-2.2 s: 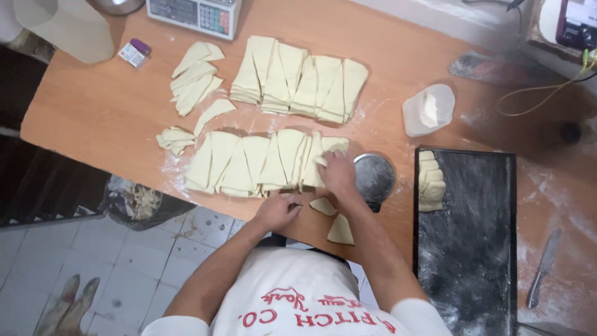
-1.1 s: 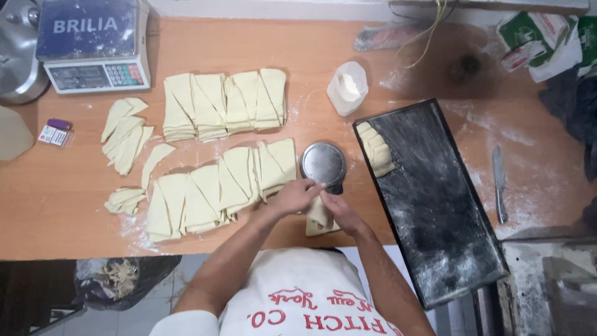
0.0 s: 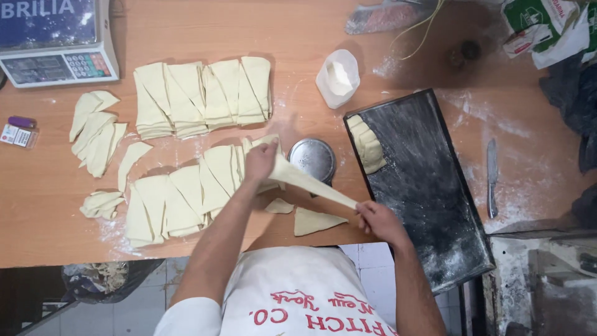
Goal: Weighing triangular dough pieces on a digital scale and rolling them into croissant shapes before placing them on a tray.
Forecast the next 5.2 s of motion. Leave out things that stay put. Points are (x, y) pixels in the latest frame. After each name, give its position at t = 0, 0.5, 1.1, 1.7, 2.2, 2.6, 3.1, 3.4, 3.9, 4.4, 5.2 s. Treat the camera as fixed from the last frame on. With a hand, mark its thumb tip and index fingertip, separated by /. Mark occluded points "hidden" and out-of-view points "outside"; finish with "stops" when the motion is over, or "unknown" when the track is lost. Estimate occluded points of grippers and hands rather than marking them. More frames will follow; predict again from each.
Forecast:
dough triangle: (300, 179) (308, 162) stops
small dough scrap: (279, 206) (279, 206) (279, 206) (279, 206) (279, 206) (283, 220) (294, 214) (286, 227) (282, 221) (287, 223) (287, 219)
left hand: (278, 142)/(276, 153) (291, 163)/(286, 150) (287, 182)/(281, 164) (277, 217)/(284, 200) (275, 208)/(280, 200) (285, 224)/(278, 222) (289, 216)/(284, 205) (286, 230)/(288, 223) (282, 228)/(282, 221) (285, 221)/(281, 215) (291, 226)/(289, 221)
right hand: (360, 207)/(358, 217) (329, 169)/(337, 176) (334, 184)/(341, 172) (311, 211)/(324, 193) (311, 212)/(326, 197) (320, 205)/(334, 199) (293, 223)/(296, 207) (317, 198)/(314, 191) (310, 188)/(306, 175) (290, 231)/(291, 220) (293, 231)/(296, 218)

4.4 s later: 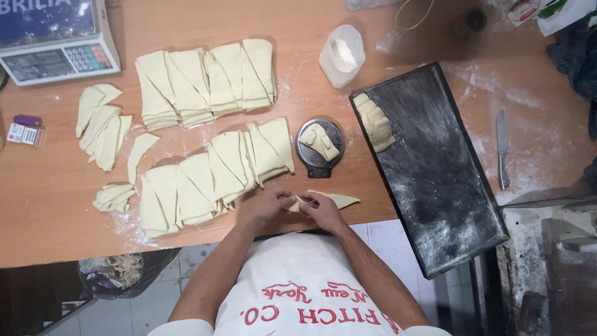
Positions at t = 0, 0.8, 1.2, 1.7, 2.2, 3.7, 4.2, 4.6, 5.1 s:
dough triangle: (318, 142) (318, 142) (318, 142) (312, 135) (327, 146) (328, 146) (330, 147) (412, 134) (415, 137)
small dough scrap: (296, 203) (295, 199) (296, 200) hidden hidden hidden (268, 185) stops
left hand: (294, 199)/(290, 194) (301, 204)/(298, 199) (301, 199)/(298, 199) (295, 171)/(298, 168) (316, 144)/(311, 142) (309, 129)/(313, 121) (301, 134)/(300, 126) (385, 122)/(390, 131) (392, 140)/(399, 126)
right hand: (299, 209)/(300, 199) (302, 210)/(305, 197) (307, 201)/(305, 193) (321, 145)/(324, 138) (365, 185)/(365, 183) (343, 172)/(349, 170) (362, 183)/(364, 176) (381, 147)/(388, 141) (387, 158)/(395, 158)

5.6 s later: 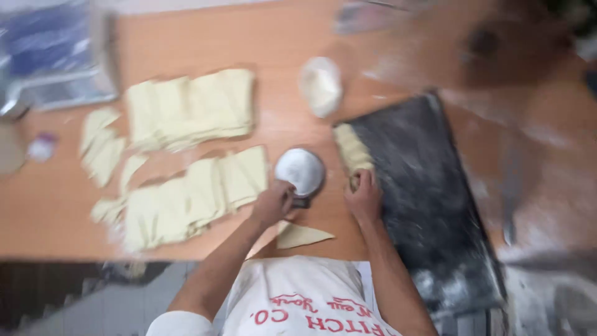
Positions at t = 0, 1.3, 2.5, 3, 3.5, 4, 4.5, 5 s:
dough triangle: (361, 169) (360, 186) stops
dough triangle: hidden (227, 228) (267, 175) (267, 175) (271, 167) (290, 174) stops
long dough strip: (131, 170) (131, 170) (131, 170) (131, 170) (131, 170) (131, 170) (112, 172) (146, 212)
left hand: (291, 197)/(292, 188) (239, 202)/(248, 206) (244, 217)/(244, 213) (239, 228)/(236, 223) (214, 234)/(218, 223) (161, 214)/(162, 208) (99, 194)/(93, 189) (127, 223)/(136, 210)
right hand: (346, 181)/(355, 175) (233, 214)/(237, 225) (293, 199)/(306, 202) (250, 238)/(256, 214) (272, 179)/(286, 173) (229, 189)/(250, 185) (130, 237)/(127, 229) (138, 230)/(144, 200)

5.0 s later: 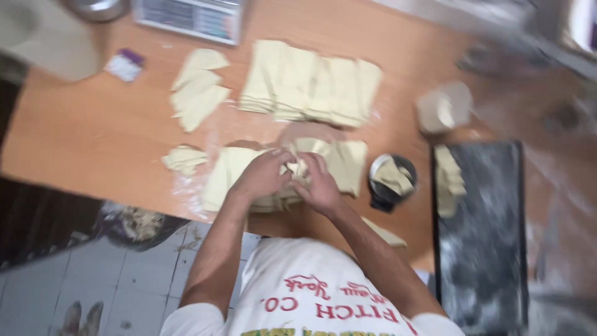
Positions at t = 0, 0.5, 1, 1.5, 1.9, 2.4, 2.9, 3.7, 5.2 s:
dough triangle: (393, 175) (393, 175) (393, 175) (390, 173) (402, 182) (408, 182) (461, 222) (467, 208) (466, 212)
long dough strip: (298, 168) (370, 200) (371, 212) (352, 219) stops
left hand: (289, 174)/(292, 163) (370, 207)/(359, 218) (371, 205)/(368, 198) (396, 197)/(401, 177) (399, 173)/(402, 168) (396, 172)/(392, 160) (479, 207)/(466, 203) (448, 188)/(450, 179) (358, 165)/(350, 162)
right hand: (290, 183)/(299, 155) (360, 215)/(364, 205) (394, 208)/(393, 202) (420, 183)/(421, 177) (436, 203)/(430, 201) (449, 210)/(448, 208) (478, 223)/(478, 216) (461, 211)/(474, 204) (366, 159)/(367, 156)

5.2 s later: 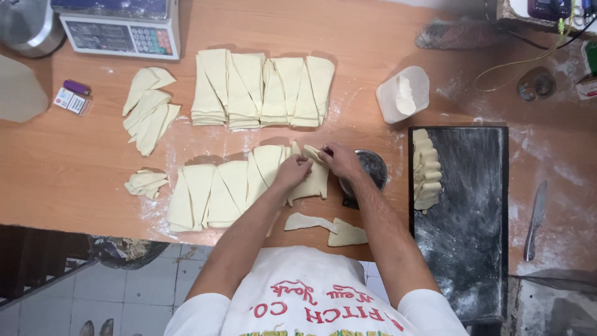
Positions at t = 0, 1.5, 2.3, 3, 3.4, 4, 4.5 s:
dough triangle: (312, 174) (320, 205) (360, 176) (364, 184) stops
long dough strip: (307, 222) (307, 222) (307, 222) (307, 222) (323, 223) (325, 231) (322, 229)
left hand: (312, 164)/(308, 162) (309, 169)/(298, 181) (343, 164)/(332, 162) (331, 201)/(328, 192) (308, 227)/(307, 219) (320, 240)/(314, 236) (316, 233)/(313, 230)
right hand: (321, 158)/(325, 153) (351, 235)/(357, 247) (382, 187)/(383, 192) (391, 208)/(391, 202) (330, 231)/(334, 213) (321, 232)/(323, 225) (322, 237)/(321, 227)

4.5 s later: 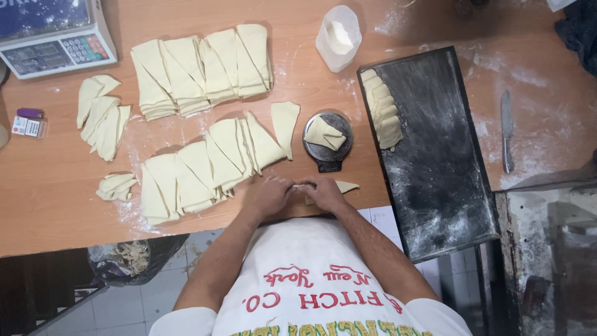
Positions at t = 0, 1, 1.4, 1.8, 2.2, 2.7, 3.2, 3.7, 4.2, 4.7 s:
dough triangle: (325, 133) (325, 133) (325, 133) (325, 133) (325, 133) (318, 138) (335, 145) (334, 142) (340, 147) (340, 150)
long dough strip: (299, 188) (295, 192) (296, 193) (295, 194) (295, 193) (262, 186) stops
left hand: (290, 190)/(289, 190) (284, 198)/(286, 189) (290, 194)/(286, 198) (289, 196)/(283, 199) (290, 196)/(287, 195) (309, 161)/(311, 152) (327, 168)/(331, 145) (336, 162)/(340, 139) (321, 136)/(325, 124) (310, 145)/(309, 138)
right hand: (300, 194)/(298, 186) (293, 200)/(296, 189) (298, 199)/(296, 187) (296, 201)/(296, 192) (296, 200)/(296, 190) (330, 145)/(334, 139) (367, 175)/(362, 166) (356, 177)/(358, 169) (358, 179)/(364, 173) (381, 174)/(383, 168)

